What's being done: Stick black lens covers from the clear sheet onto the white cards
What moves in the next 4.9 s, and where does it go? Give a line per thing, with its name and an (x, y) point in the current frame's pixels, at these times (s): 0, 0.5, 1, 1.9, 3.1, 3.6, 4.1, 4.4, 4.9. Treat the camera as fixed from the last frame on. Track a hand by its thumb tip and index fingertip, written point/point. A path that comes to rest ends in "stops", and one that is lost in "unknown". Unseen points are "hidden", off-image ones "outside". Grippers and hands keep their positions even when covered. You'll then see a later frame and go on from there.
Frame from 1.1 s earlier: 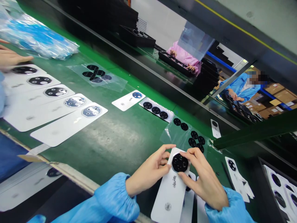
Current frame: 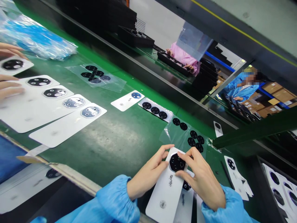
white card: (168, 187) (166, 184) (165, 179) (165, 179) (165, 180) (165, 180) (164, 180) (163, 180) (161, 181)
black lens cover: (177, 162) (175, 160) (182, 165) (202, 148) (173, 157) stops
left hand: (171, 162)/(175, 147) (170, 157)/(171, 145) (166, 154)/(167, 142) (165, 153)/(166, 142) (167, 155)/(169, 143) stops
right hand: (181, 169)/(177, 157) (179, 167)/(175, 155) (184, 172)/(184, 153) (200, 155)/(205, 139) (176, 165)/(173, 150) (177, 165)/(173, 151) (176, 164)/(172, 151) (176, 163)/(171, 153) (173, 163)/(173, 153)

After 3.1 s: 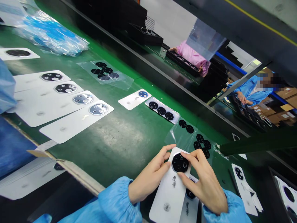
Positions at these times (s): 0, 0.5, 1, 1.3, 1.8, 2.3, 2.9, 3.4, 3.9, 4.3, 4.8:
left hand: (175, 160)/(176, 147) (175, 160)/(176, 147) (174, 160)/(176, 147) (173, 159)/(176, 147) (174, 158)/(175, 149) (174, 156)/(173, 147) (181, 174)/(173, 146) (180, 172)/(172, 145) (182, 162)/(175, 165) (184, 159)/(172, 163) (186, 159)/(175, 161)
right hand: (183, 171)/(181, 156) (183, 171)/(181, 156) (183, 170)/(179, 156) (182, 169)/(178, 158) (179, 169)/(180, 159) (190, 164)/(191, 153) (189, 165)/(186, 163) (187, 165)/(186, 165) (186, 164)/(192, 173) (184, 160)/(191, 171) (184, 159)/(185, 169)

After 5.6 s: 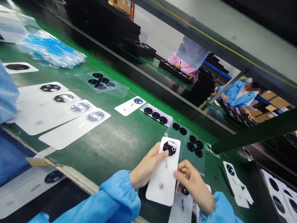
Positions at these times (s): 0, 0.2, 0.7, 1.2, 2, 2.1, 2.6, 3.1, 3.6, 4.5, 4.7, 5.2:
white card: (164, 172) (176, 161) (205, 127) stops
black lens cover: (170, 149) (178, 142) (206, 122) stops
white card: (182, 206) (182, 206) (183, 206) (181, 199) (172, 184) (172, 185) (172, 185) (171, 183) (170, 183) (169, 185) stops
black lens cover: (191, 147) (191, 147) (191, 147) (192, 146) (192, 146) (192, 147) (192, 147) (194, 148) (196, 147) (175, 161) stops
left hand: (172, 151)/(169, 151) (171, 146)/(172, 150) (184, 209)/(194, 175) (178, 195)/(185, 158) (175, 169)/(178, 158) (175, 169)/(177, 158) (172, 169)/(177, 157) (174, 168)/(177, 157) (172, 167)/(175, 157) stops
right hand: (175, 168)/(178, 172) (183, 165)/(183, 172) (205, 127)/(204, 127) (195, 141)/(195, 140) (190, 151)/(192, 144) (190, 151)/(191, 144) (190, 152)/(191, 144) (193, 153)/(192, 145) (195, 152)/(195, 144) (177, 172)/(176, 157) stops

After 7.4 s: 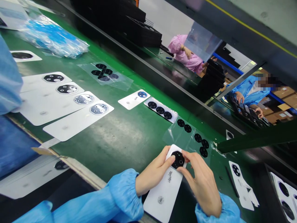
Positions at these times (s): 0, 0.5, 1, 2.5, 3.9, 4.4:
white card: (166, 183) (165, 183) (167, 184) (174, 187) (178, 185) (192, 139)
black lens cover: (177, 160) (177, 160) (178, 160) (182, 163) (185, 162) (186, 125)
left hand: (176, 155)/(178, 156) (175, 154)/(177, 156) (176, 152)/(177, 152) (183, 167)/(180, 156) (184, 167)/(183, 156) (176, 144)/(174, 138)
right hand: (181, 165)/(181, 153) (182, 167)/(182, 154) (193, 157)/(190, 151) (183, 158)/(184, 166) (186, 150)/(191, 162) (196, 140)/(196, 140)

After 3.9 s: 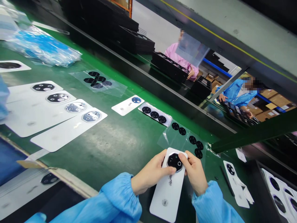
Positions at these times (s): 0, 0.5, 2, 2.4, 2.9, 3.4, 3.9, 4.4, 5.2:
white card: (169, 185) (185, 141) (210, 130) stops
black lens cover: (175, 162) (178, 128) (210, 126) stops
white card: (200, 209) (200, 209) outside (182, 196) (177, 194) (177, 192) (178, 192) (178, 191) (174, 169)
left hand: (178, 170)/(177, 159) (170, 147)/(167, 142) outside/(206, 222) (186, 178)/(180, 151) (181, 180)/(179, 153) (179, 179)/(179, 153) (180, 179)/(179, 153) (181, 177)/(180, 152) (170, 158)/(160, 142)
right hand: (180, 152)/(185, 164) (189, 142)/(190, 142) (219, 208)/(219, 218) (199, 165)/(198, 164) (199, 150)/(200, 149) (198, 158)/(202, 150) (199, 157)/(199, 149) (199, 157)/(200, 149) (202, 155)/(203, 149)

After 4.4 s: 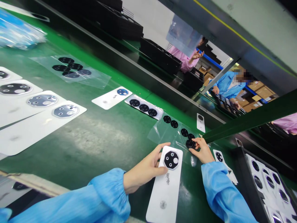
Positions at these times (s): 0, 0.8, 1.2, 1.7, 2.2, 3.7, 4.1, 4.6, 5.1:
white card: (166, 185) (162, 163) (155, 159) (153, 160) (154, 163) (153, 170) (153, 177) (152, 181) (152, 182)
black lens cover: (191, 144) (194, 144) (189, 145) (187, 146) (185, 148) (182, 149) (169, 153) (173, 150) (162, 158)
left hand: (171, 171)/(170, 145) (159, 152)/(149, 136) (153, 149)/(145, 135) (153, 150)/(145, 135) (154, 152)/(146, 136) (157, 159)/(153, 138) (156, 166)/(159, 142) (159, 164)/(161, 143) (160, 164)/(161, 144)
right hand: (191, 148)/(191, 141) (193, 147)/(194, 141) (190, 149)/(190, 143) (187, 152)/(189, 143) (187, 153)/(187, 144) (185, 156)/(185, 143) (173, 159)/(172, 146) (175, 158)/(175, 145) (168, 165)/(164, 152)

